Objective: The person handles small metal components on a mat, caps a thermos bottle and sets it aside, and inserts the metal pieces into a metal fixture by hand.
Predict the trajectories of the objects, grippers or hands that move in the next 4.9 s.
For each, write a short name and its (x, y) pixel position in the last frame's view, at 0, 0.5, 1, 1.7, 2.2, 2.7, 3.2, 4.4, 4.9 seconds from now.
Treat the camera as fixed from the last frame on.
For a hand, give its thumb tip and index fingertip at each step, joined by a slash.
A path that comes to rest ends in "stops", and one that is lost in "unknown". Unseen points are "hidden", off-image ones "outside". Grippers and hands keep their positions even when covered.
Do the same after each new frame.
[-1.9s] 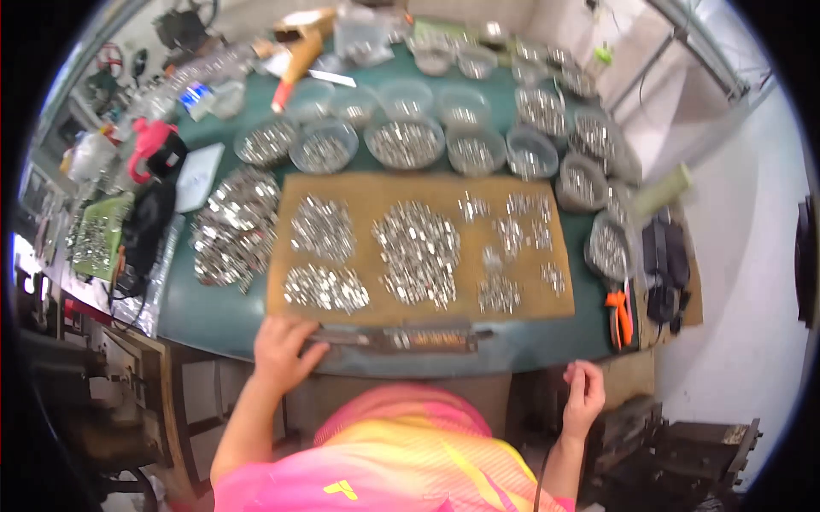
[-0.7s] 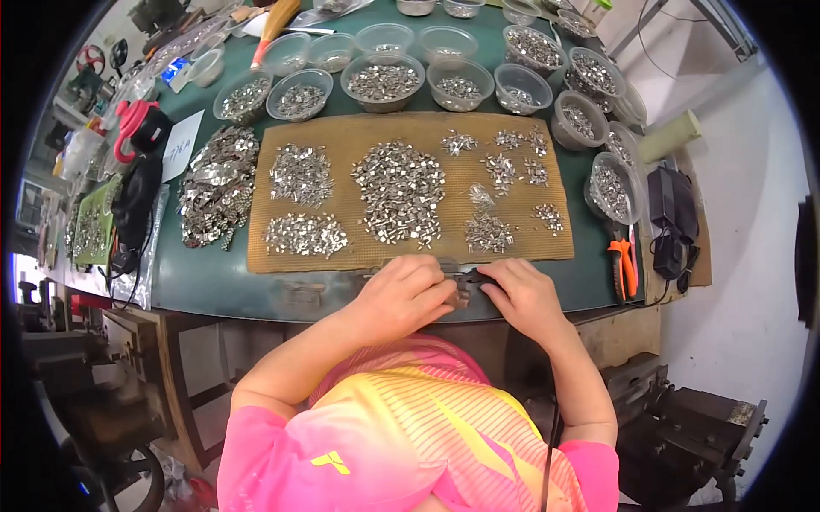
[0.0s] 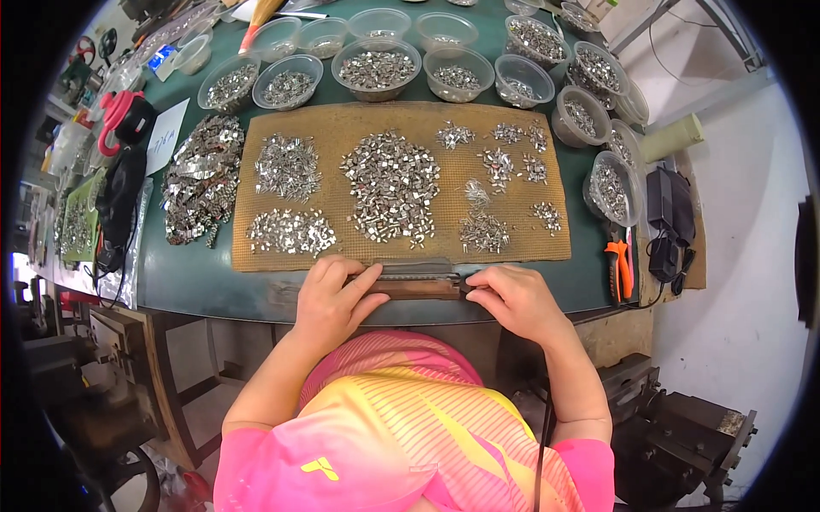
left hand: (380, 299)/(378, 267) (377, 305)/(374, 282) (374, 303)/(370, 279) (351, 309)/(348, 290) (286, 217)/(279, 213) (299, 197)/(295, 197) (303, 200)/(298, 199) (278, 209)/(273, 206) (332, 332)/(330, 328)
right hand: (468, 296)/(475, 283) (456, 324)/(445, 279) (470, 210)/(466, 197) (456, 141)/(462, 136) (469, 146)/(474, 141) (444, 269)/(443, 260) (444, 295)/(441, 285) (442, 306)/(435, 294) (490, 284)/(483, 275)

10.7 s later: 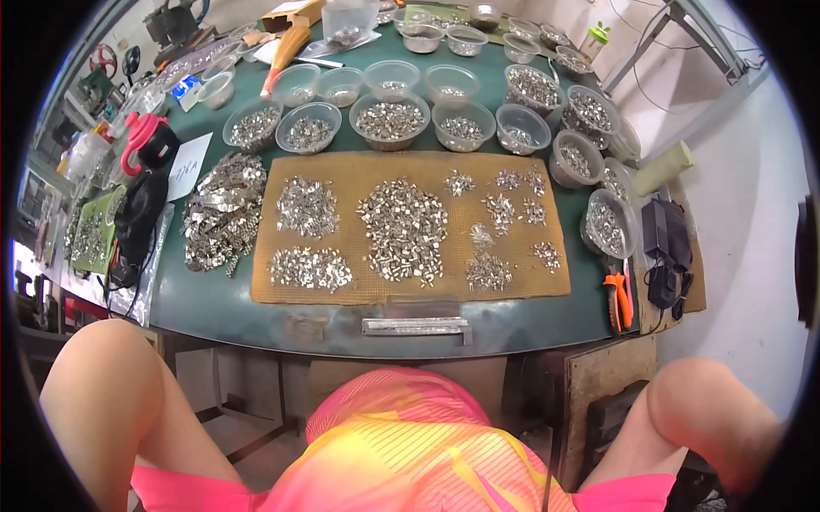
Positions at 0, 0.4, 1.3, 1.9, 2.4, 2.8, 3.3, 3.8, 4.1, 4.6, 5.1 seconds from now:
right hand: (749, 346)/(719, 281) (730, 340)/(700, 278) (441, 344)/(440, 327) (455, 326)/(454, 320) (447, 323)/(447, 317) (448, 321)/(449, 315) (448, 319)/(449, 315) (441, 322)/(440, 315) (434, 324)/(433, 317) stops

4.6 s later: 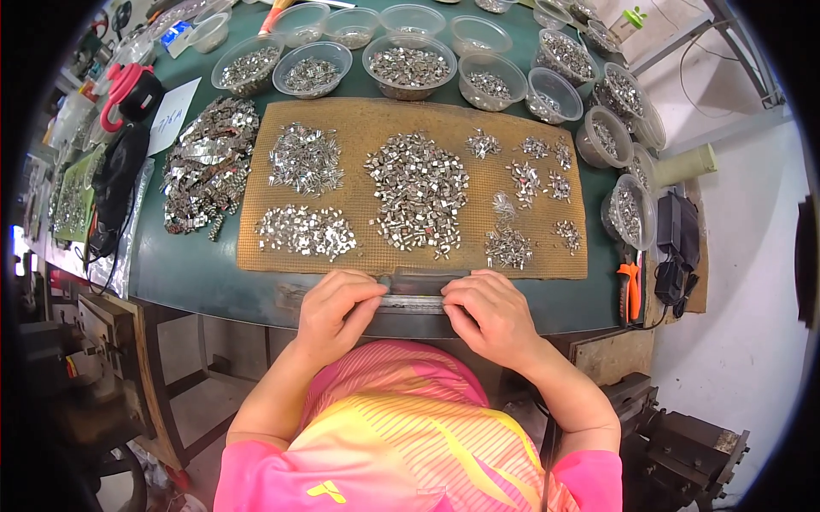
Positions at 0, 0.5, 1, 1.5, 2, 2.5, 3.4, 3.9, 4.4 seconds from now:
left hand: (377, 298)/(381, 289) (389, 292)/(394, 283) (392, 290)/(399, 280) (351, 296)/(353, 286) (327, 202)/(327, 190) (328, 174)/(327, 167) (347, 234)/(357, 222) (358, 245)/(365, 231) (387, 262)/(388, 246)
right hand: (451, 307)/(450, 300) (458, 308)/(458, 300) (540, 262)/(540, 254) (539, 242)/(546, 238) (555, 259)/(560, 258) (481, 300)/(484, 291) (479, 302)/(484, 297) (544, 253)/(547, 243) (546, 257)/(549, 254)

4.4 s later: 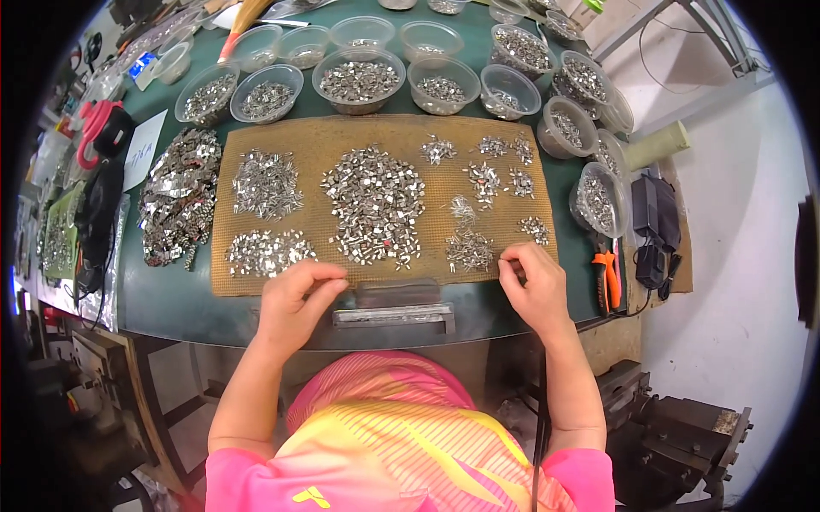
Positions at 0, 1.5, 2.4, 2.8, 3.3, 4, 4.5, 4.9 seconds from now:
left hand: (338, 285)/(337, 269) (369, 312)/(370, 303) (388, 319)/(391, 310) (400, 323)/(402, 316) (401, 321)/(402, 316) (395, 313)/(396, 308) (379, 302)/(382, 279) (397, 302)/(399, 272)
right hand: (501, 263)/(504, 259) (423, 322)/(419, 314) (427, 322)/(422, 319) (433, 322)/(427, 311) (450, 297)/(447, 287) (471, 281)/(467, 272) (446, 295)/(441, 284) (423, 302)/(411, 292)

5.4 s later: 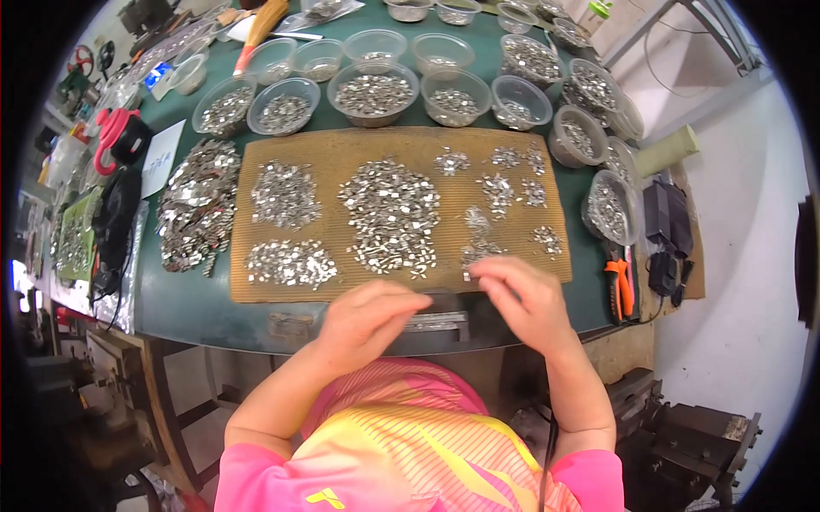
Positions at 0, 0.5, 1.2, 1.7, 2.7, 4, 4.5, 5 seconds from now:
left hand: (411, 314)/(421, 301) (367, 310)/(368, 302) (375, 331)/(375, 322) (375, 334)/(376, 326) (374, 339)/(377, 322) (372, 339)/(375, 324) (358, 341)/(359, 325) (355, 360)/(354, 340)
right hand: (484, 284)/(476, 271) (493, 280)/(497, 272) (502, 280)/(505, 274) (502, 281)/(506, 276) (429, 328)/(424, 319) (427, 337)/(418, 321) (406, 320)/(405, 310) (294, 230)/(284, 220)

